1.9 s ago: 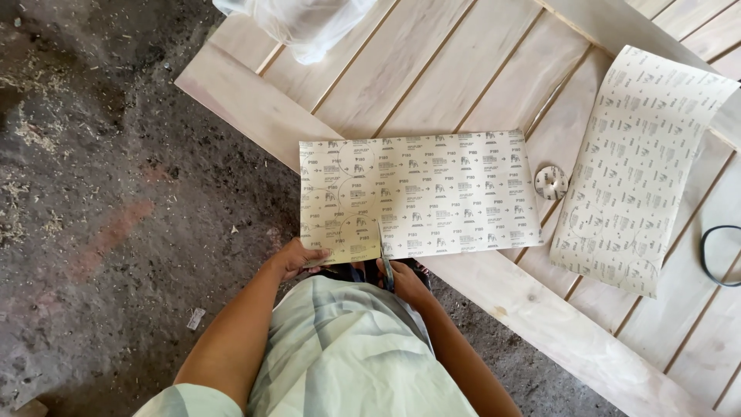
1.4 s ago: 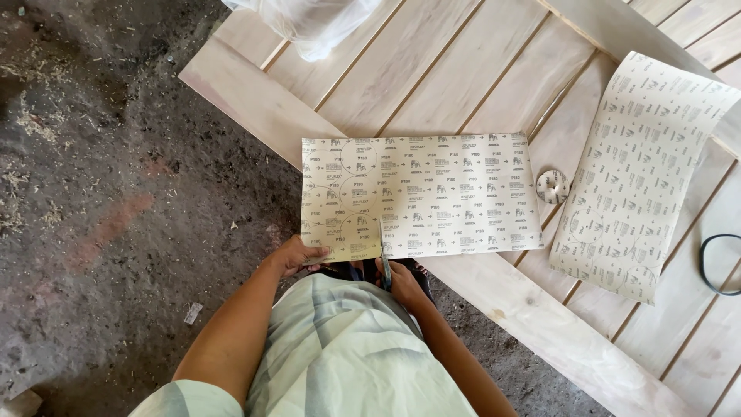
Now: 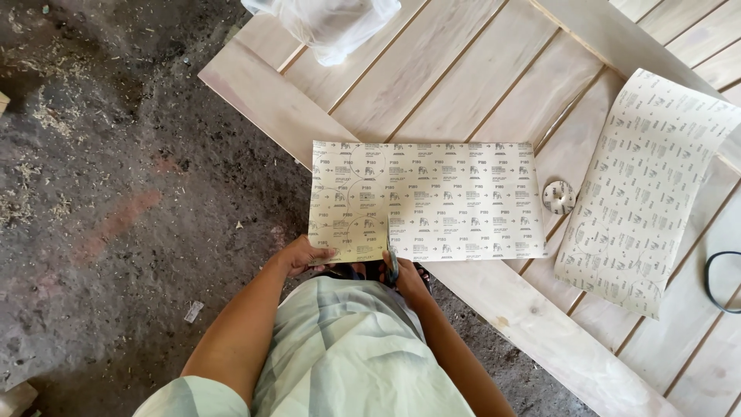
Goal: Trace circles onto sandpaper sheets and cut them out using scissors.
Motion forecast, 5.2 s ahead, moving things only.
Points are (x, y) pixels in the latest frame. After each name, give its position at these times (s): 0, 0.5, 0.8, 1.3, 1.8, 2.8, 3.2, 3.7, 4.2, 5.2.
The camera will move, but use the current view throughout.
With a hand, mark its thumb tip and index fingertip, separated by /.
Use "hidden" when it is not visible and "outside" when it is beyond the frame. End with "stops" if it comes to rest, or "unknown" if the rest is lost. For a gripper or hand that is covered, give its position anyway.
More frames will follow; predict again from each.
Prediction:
scissors with dark handles: (391, 258) (391, 257) (390, 251) (390, 251) (391, 256) (389, 251) (390, 249) (393, 243) (392, 243) (398, 228)
rectangular printed sandpaper sheet: (426, 202) (425, 202) (424, 201) (423, 202) (425, 201) (423, 205) (426, 207) (429, 215) (431, 215) (439, 227)
left hand: (334, 252)/(336, 244) (333, 252)/(335, 245) (333, 252)/(335, 245) (332, 252)/(334, 246) (334, 252)/(336, 246) (334, 261)/(336, 253) (334, 262)/(337, 255) (335, 265)/(338, 258) (336, 265)/(339, 257) (340, 275)/(343, 268)
right hand: (386, 252)/(382, 273) (386, 250)/(381, 270) (393, 247)/(382, 267) (391, 250)/(382, 270) (386, 255)/(383, 271) (389, 246)/(383, 266) (389, 245)/(383, 263) (396, 236)/(386, 246) (393, 240)/(381, 248) (395, 219)/(382, 237)

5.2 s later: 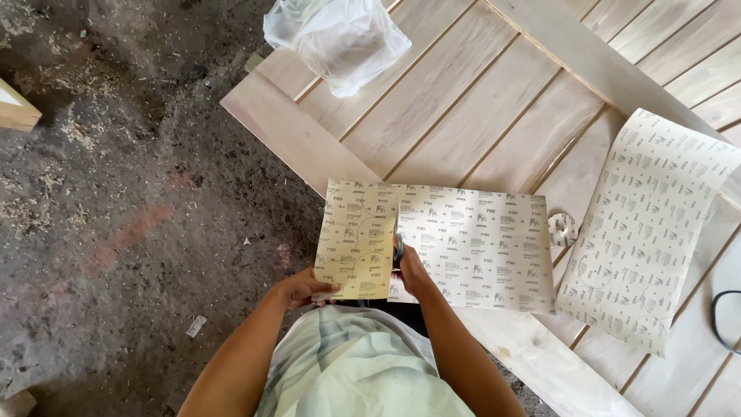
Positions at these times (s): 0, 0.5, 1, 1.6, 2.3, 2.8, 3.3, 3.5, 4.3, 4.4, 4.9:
scissors with dark handles: (398, 244) (400, 243) (403, 240) (404, 243) (407, 236) (408, 230) (407, 233) (414, 226) (564, 358) (589, 378) outside
rectangular printed sandpaper sheet: (438, 246) (438, 245) (441, 248) (441, 249) (473, 256) stops
sandpaper piece with traced circles: hidden hidden hidden hidden (362, 246) (361, 243) (362, 258) (357, 245) (466, 275) (493, 299) (668, 410)
left hand: (338, 288)/(341, 282) (340, 288)/(344, 283) (342, 294)/(345, 289) (343, 294)/(347, 288) (342, 293)/(346, 290) (344, 297)/(347, 290) (344, 309)/(347, 302) (345, 302)/(347, 292) (413, 326)/(415, 315) (436, 347)/(436, 332) outside/(554, 391)
right hand: (396, 236)/(382, 253) (397, 238)/(384, 253) (400, 234)/(391, 251) (403, 235)/(392, 252) (403, 223)/(395, 244) (404, 219)/(393, 232) (404, 220)/(394, 233) (418, 220)/(404, 238) (533, 366)/(526, 355) (555, 389)/(549, 376) outside

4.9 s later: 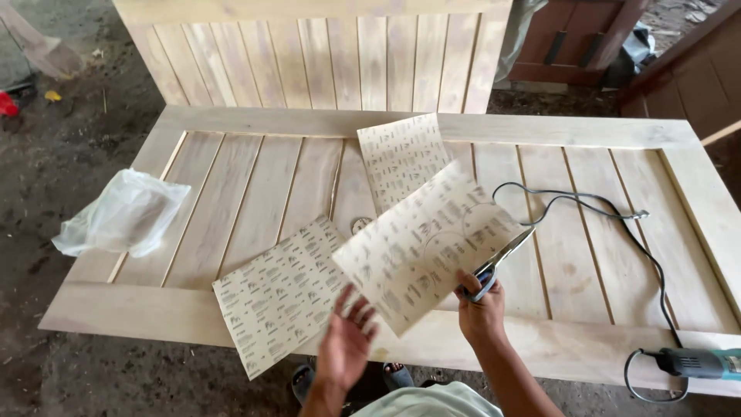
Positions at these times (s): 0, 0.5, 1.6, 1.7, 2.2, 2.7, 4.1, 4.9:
scissors with dark handles: (492, 266) (481, 254) (473, 274) (471, 275) (467, 274) (473, 266) (479, 266) (480, 273)
sandpaper piece with traced circles: (426, 247) (393, 240) (378, 218) (378, 220) (377, 222) (394, 219) (380, 222) (372, 220)
left hand: (349, 314)/(362, 291) (427, 278)/(424, 271) (407, 250)/(406, 239) (405, 251)/(406, 239) (404, 251)/(405, 244) (421, 253)/(421, 244) (408, 271)/(407, 265) (403, 262)/(387, 254)
right hand: (458, 275)/(465, 275) (458, 274)/(459, 273) (479, 294)/(467, 296) (474, 294)/(469, 297) (466, 291)/(471, 300) (483, 278)/(461, 290) (521, 260)/(478, 308) (519, 271)/(466, 319)

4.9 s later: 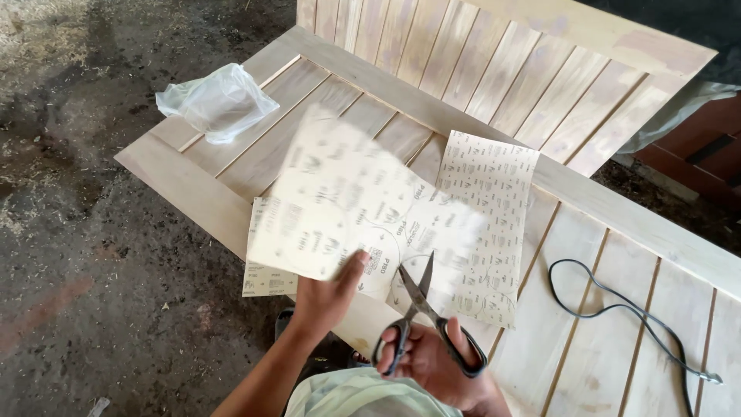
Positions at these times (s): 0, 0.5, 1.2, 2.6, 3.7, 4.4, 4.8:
scissors with dark handles: (420, 305) (415, 306) (414, 307) (412, 320) (410, 323) (438, 361) (423, 364)
sandpaper piece with traced circles: (359, 208) (374, 228) (366, 219) (382, 246) (389, 259) (405, 251) (401, 255)
left hand: (364, 260)/(358, 247) (364, 268)/(360, 249) (360, 261)/(356, 239) (363, 298)/(361, 260) (369, 311)/(374, 269) (389, 308)/(400, 289) (399, 311)/(406, 292)
right hand: (455, 322)/(385, 341) (436, 321)/(398, 337) (418, 323)/(406, 338) (426, 348)/(410, 347) (416, 344)/(399, 340) (419, 352)/(420, 321) (409, 349)/(411, 323)

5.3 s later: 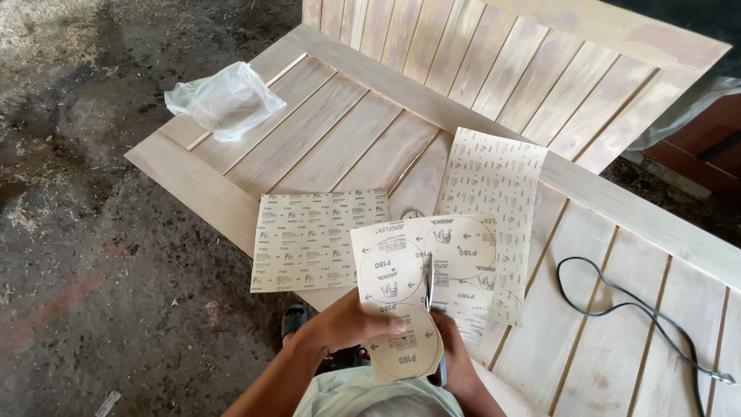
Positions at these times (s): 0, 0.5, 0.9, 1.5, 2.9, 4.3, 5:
scissors with dark handles: (431, 310) (429, 316) (427, 315) (427, 317) (419, 322) (413, 324) (413, 308)
sandpaper piece with traced circles: (424, 280) (422, 290) (417, 285) (414, 289) (428, 281) (461, 298) (461, 298)
small sandpaper cutout: hidden hidden hidden hidden (370, 349) (355, 238) (368, 245)
small rounded sandpaper cutout: hidden hidden hidden hidden (391, 290) (418, 252) (435, 242)
left hand: (401, 329)/(406, 304) (393, 339)/(401, 309) (390, 335)/(403, 310) (391, 338)/(406, 313) (376, 342)/(398, 330) (374, 251)/(375, 247) (390, 256)/(376, 247)
right hand: (415, 348)/(427, 314) (425, 348)/(418, 333) (419, 340)/(412, 334) (409, 336)/(402, 322) (411, 329)/(405, 340) (408, 332)/(399, 336) (406, 312)/(400, 316)

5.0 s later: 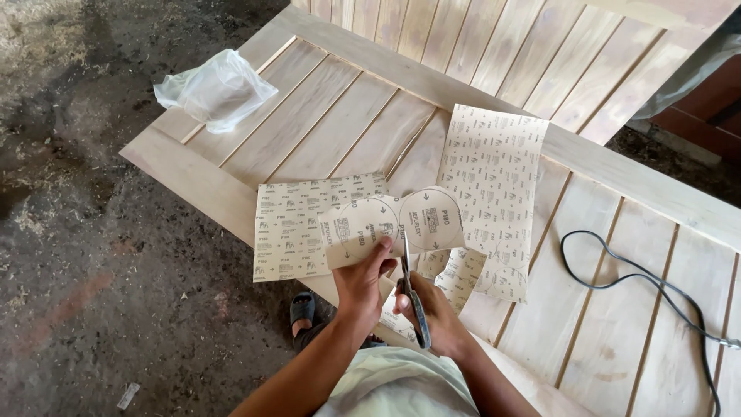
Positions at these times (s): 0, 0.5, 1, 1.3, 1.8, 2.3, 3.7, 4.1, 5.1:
scissors with dark handles: (410, 291) (406, 290) (408, 285) (408, 286) (412, 287) (416, 276) outside outside outside
sandpaper piece with traced circles: (456, 278) (456, 278) (456, 278) (456, 278) (456, 278) (456, 278) (476, 307) (502, 254) (662, 263)
small sandpaper cutout: (360, 231) (357, 231) (365, 235) (366, 236) (370, 239) (377, 245) hidden hidden hidden
small rounded sandpaper cutout: (432, 220) (429, 219) (435, 233) (436, 232) (441, 241) (444, 251) (417, 251) hidden hidden
left hand: (383, 240)/(369, 231) (383, 239)/(370, 231) (390, 247)/(385, 241) (393, 248)/(388, 246) (394, 252)/(388, 250) (399, 258)/(396, 259) (467, 304)/(460, 290) (470, 261)/(470, 255) (506, 283)/(506, 275)
right hand: (400, 297)/(398, 299) (394, 292)/(404, 310) (397, 285)/(392, 296) (397, 283)/(395, 302) (401, 282)/(394, 296) (409, 275)/(392, 290) outside outside outside/(524, 412)

